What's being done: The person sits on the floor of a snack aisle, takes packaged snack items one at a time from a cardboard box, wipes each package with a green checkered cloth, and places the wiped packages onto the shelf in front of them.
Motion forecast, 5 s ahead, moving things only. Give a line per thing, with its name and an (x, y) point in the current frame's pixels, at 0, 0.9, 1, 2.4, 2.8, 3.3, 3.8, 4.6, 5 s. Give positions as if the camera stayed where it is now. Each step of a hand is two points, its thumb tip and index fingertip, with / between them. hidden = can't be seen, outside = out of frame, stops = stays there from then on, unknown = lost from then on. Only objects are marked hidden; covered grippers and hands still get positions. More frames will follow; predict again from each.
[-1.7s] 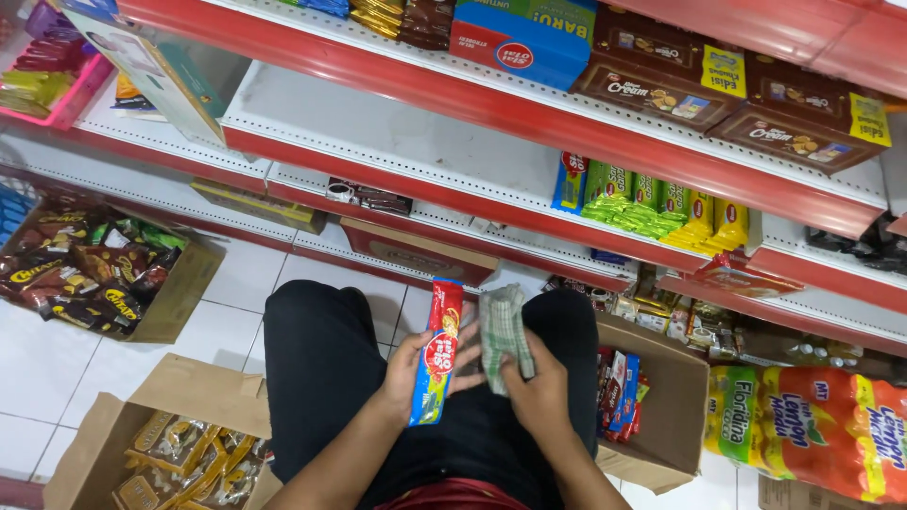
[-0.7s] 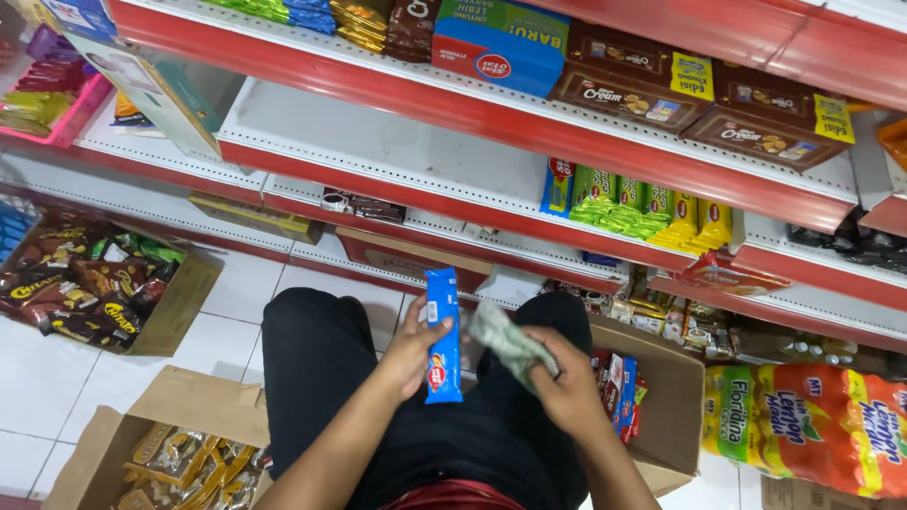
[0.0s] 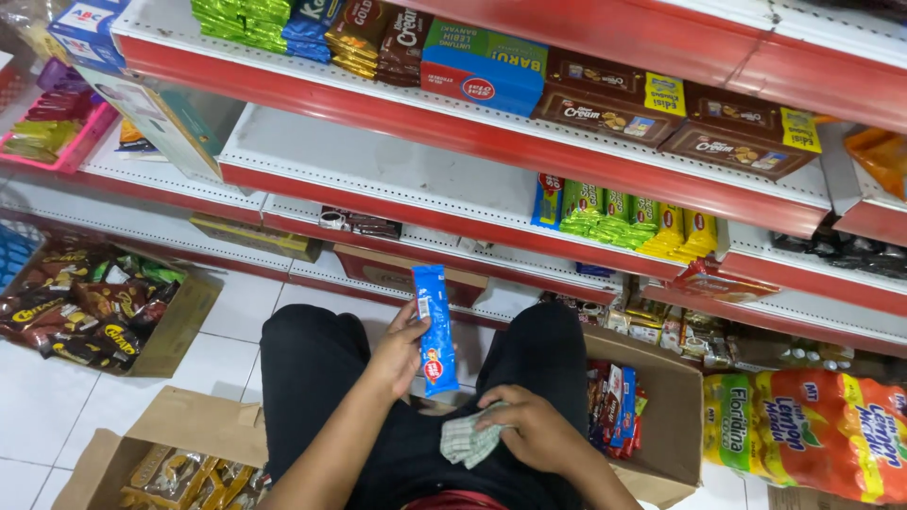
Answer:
green checkered cloth: (471, 436) (520, 337) (520, 336) (508, 358) (508, 357) (514, 357) (531, 341) (635, 372) (647, 366)
red and blue Slai O'lai biscuit pack: (434, 329) (514, 255) (519, 230) (541, 216) stops
left hand: (428, 320)/(430, 299) (524, 275)/(517, 251) (526, 246)/(515, 223) (549, 218)/(534, 190) (546, 218)/(529, 200) (541, 213)/(528, 206) (543, 215)/(538, 215) (631, 377)/(638, 356) (641, 373)/(648, 352)
right hand: (504, 430)/(479, 424) (545, 356)/(530, 328) (537, 350)/(530, 332) (531, 375)/(522, 355) (532, 376)/(523, 356) (537, 376)/(529, 354) (550, 368)/(549, 345) (592, 425)/(601, 415) (594, 411)/(596, 414)

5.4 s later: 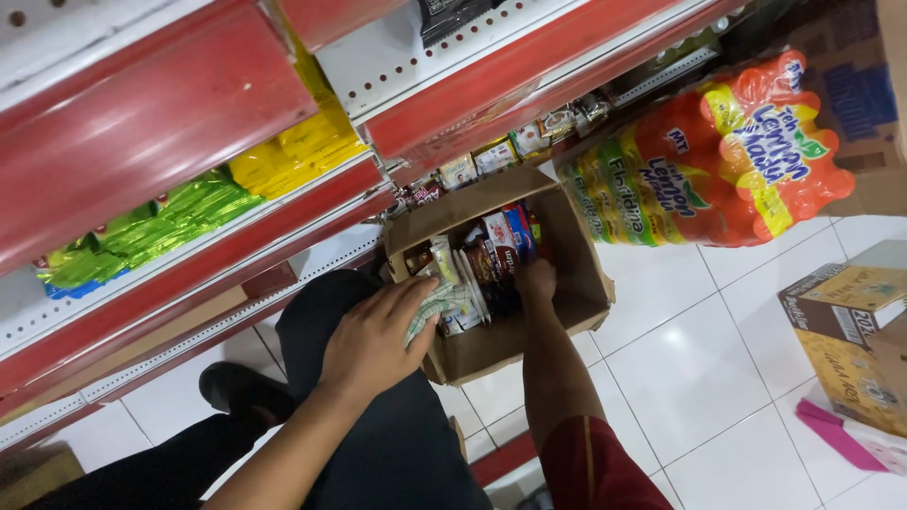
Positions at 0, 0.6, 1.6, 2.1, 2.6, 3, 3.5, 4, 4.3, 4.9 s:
green checkered cloth: (434, 297) (335, 312) (239, 505) outside outside outside outside outside outside outside
red and blue Slai O'lai biscuit pack: hidden (466, 280) outside outside outside outside outside outside outside outside
left hand: (431, 315)/(428, 277) (333, 342)/(348, 308) outside/(196, 498) outside outside outside outside outside/(143, 506) outside outside/(150, 505)
right hand: (513, 249)/(528, 264) (466, 301)/(468, 292) outside/(227, 470) outside/(205, 478) outside/(230, 482) outside outside/(201, 499) outside/(171, 493) outside outside

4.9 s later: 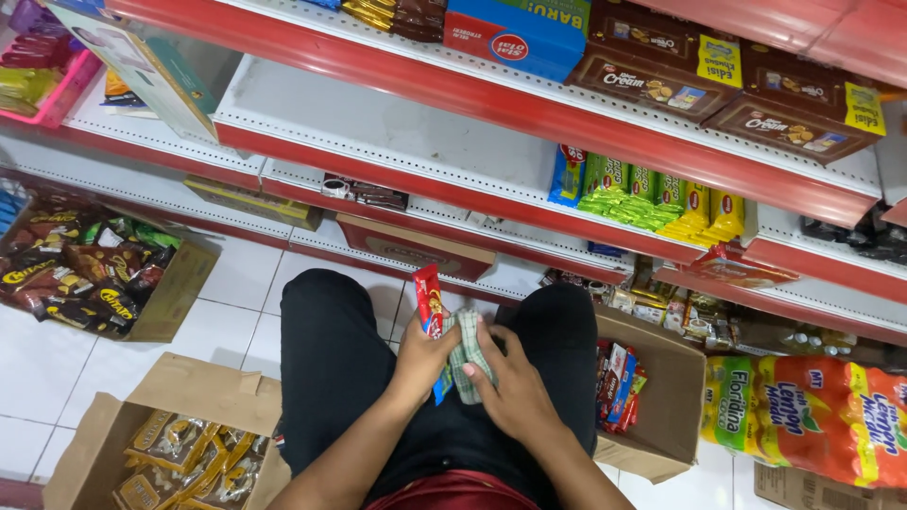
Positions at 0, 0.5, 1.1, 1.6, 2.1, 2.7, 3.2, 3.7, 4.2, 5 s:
green checkered cloth: (472, 354) (474, 347) (490, 340) (496, 295) (471, 400) (457, 338) (467, 389) (518, 305) (511, 317) (522, 314)
red and blue Slai O'lai biscuit pack: (432, 331) (423, 321) (440, 340) (464, 364) (435, 314) (455, 330) (475, 289) (535, 184) (549, 178) (561, 181)
left hand: (461, 328)/(452, 318) (452, 315)/(440, 301) (443, 327)/(442, 294) (463, 342)/(478, 312) (420, 291)/(431, 280) (399, 288)/(473, 285) (470, 289)/(448, 245) (529, 189)/(530, 171) (548, 161)/(540, 147) (546, 156)/(541, 153)
right hand: (470, 366)/(478, 321) (475, 363)/(498, 317) (495, 358)/(510, 334) (510, 332)/(507, 295) (506, 403)/(476, 397) (488, 369)/(463, 337) (502, 399)/(471, 346) (543, 327)/(535, 303) (531, 331)/(523, 311) (540, 331)/(535, 309)

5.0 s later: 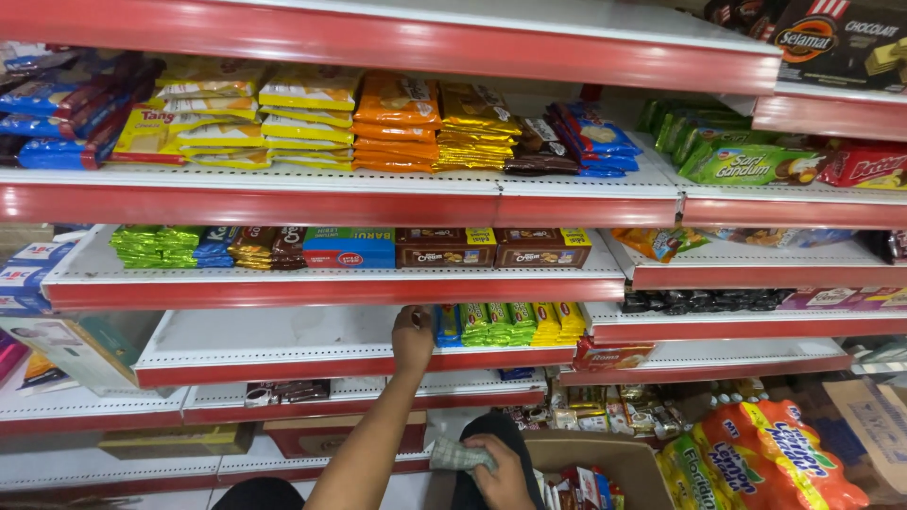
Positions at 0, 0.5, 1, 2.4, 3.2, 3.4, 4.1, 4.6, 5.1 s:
green checkered cloth: (461, 456) (522, 398) (569, 450) (572, 430) (544, 398) (492, 408) (434, 474) (449, 474) (393, 468)
red and blue Slai O'lai biscuit pack: (611, 499) (611, 499) (611, 499) (611, 499) (581, 459) (545, 414) (403, 498) (378, 501) (396, 494)
left hand: (428, 314)/(426, 313) (535, 416)/(508, 380) (563, 456)/(565, 436) (565, 444)/(564, 419) (544, 417)/(538, 394) (495, 408)/(487, 391) (396, 497)/(403, 481) (383, 495)/(386, 472) (383, 493)/(393, 455)
right hand: (483, 466)/(470, 445) (562, 436)/(515, 419) (595, 509)/outside (576, 503)/(587, 507) (577, 472)/(573, 467) (546, 447)/(545, 432) (431, 502)/(420, 506) (447, 475)/(448, 450) (425, 487)/(392, 466)

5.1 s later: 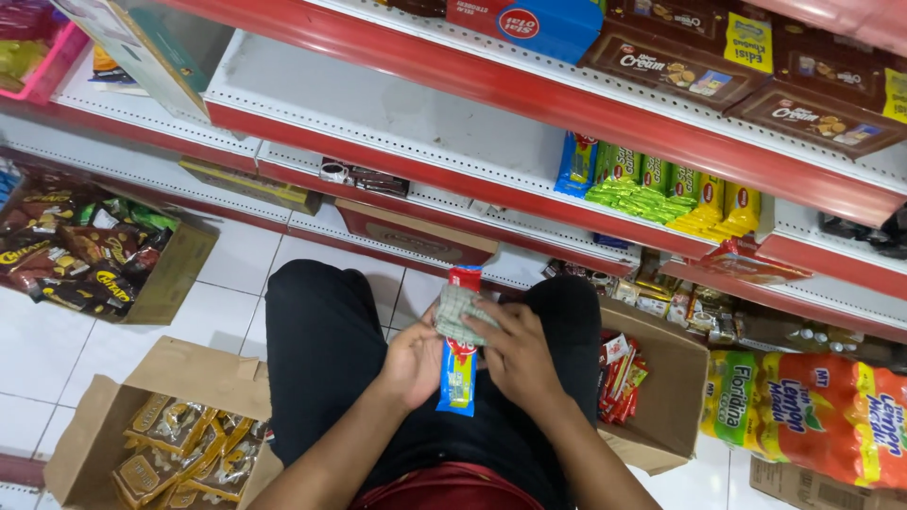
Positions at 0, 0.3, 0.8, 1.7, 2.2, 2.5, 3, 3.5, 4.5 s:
green checkered cloth: (463, 316) (456, 402) (480, 283) (500, 353) (520, 306) (523, 308) (523, 310) (521, 313) (626, 320)
red and blue Slai O'lai biscuit pack: (459, 341) (431, 304) (446, 356) (504, 255) (551, 167) (555, 170) (557, 174) (555, 178) (570, 167)
left hand: (445, 335)/(461, 296) (419, 292)/(418, 266) (415, 293)/(485, 297) (502, 292)/(505, 252) (549, 151)/(544, 130) (557, 156)/(559, 131) (561, 162)/(548, 147) (562, 164)/(545, 164) (611, 325)/(625, 292)
right hand: (491, 345)/(465, 317) (488, 403)/(461, 394) (497, 330)/(485, 283) (532, 362)/(509, 317) (542, 325)/(535, 305) (542, 328)/(536, 307) (543, 331)/(537, 309) (539, 331)/(534, 311) (611, 368)/(610, 336)

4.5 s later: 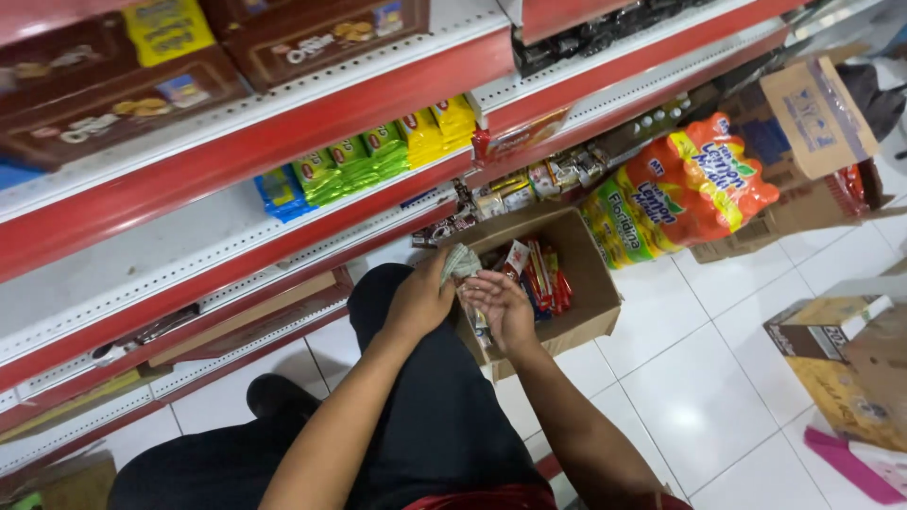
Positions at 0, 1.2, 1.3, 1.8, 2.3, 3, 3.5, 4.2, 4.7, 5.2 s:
green checkered cloth: (459, 264) (473, 246) (475, 246) (478, 244) (479, 244) (370, 302) (305, 396) (335, 387) (294, 412) (326, 356)
red and yellow Roma biscuit pack: hidden hidden hidden hidden hidden (430, 294) (273, 427) (271, 432) (296, 423) (300, 413)
left hand: (450, 278)/(442, 239) (463, 254)/(467, 227) (465, 255)/(469, 227) (469, 253)/(473, 226) (471, 252)/(474, 227) (358, 299)/(348, 283) (262, 423)/(259, 394) (261, 430)/(261, 384) (247, 426)/(279, 371) (265, 403)/(279, 371)
right hand: (492, 299)/(475, 273) (513, 279)/(524, 276) (512, 277)/(522, 277) (507, 286)/(522, 281) (506, 286)/(522, 282) (441, 345)/(457, 336) (321, 409)/(327, 381) (348, 412)/(333, 364) (338, 419)/(286, 418) (350, 380)/(326, 344)

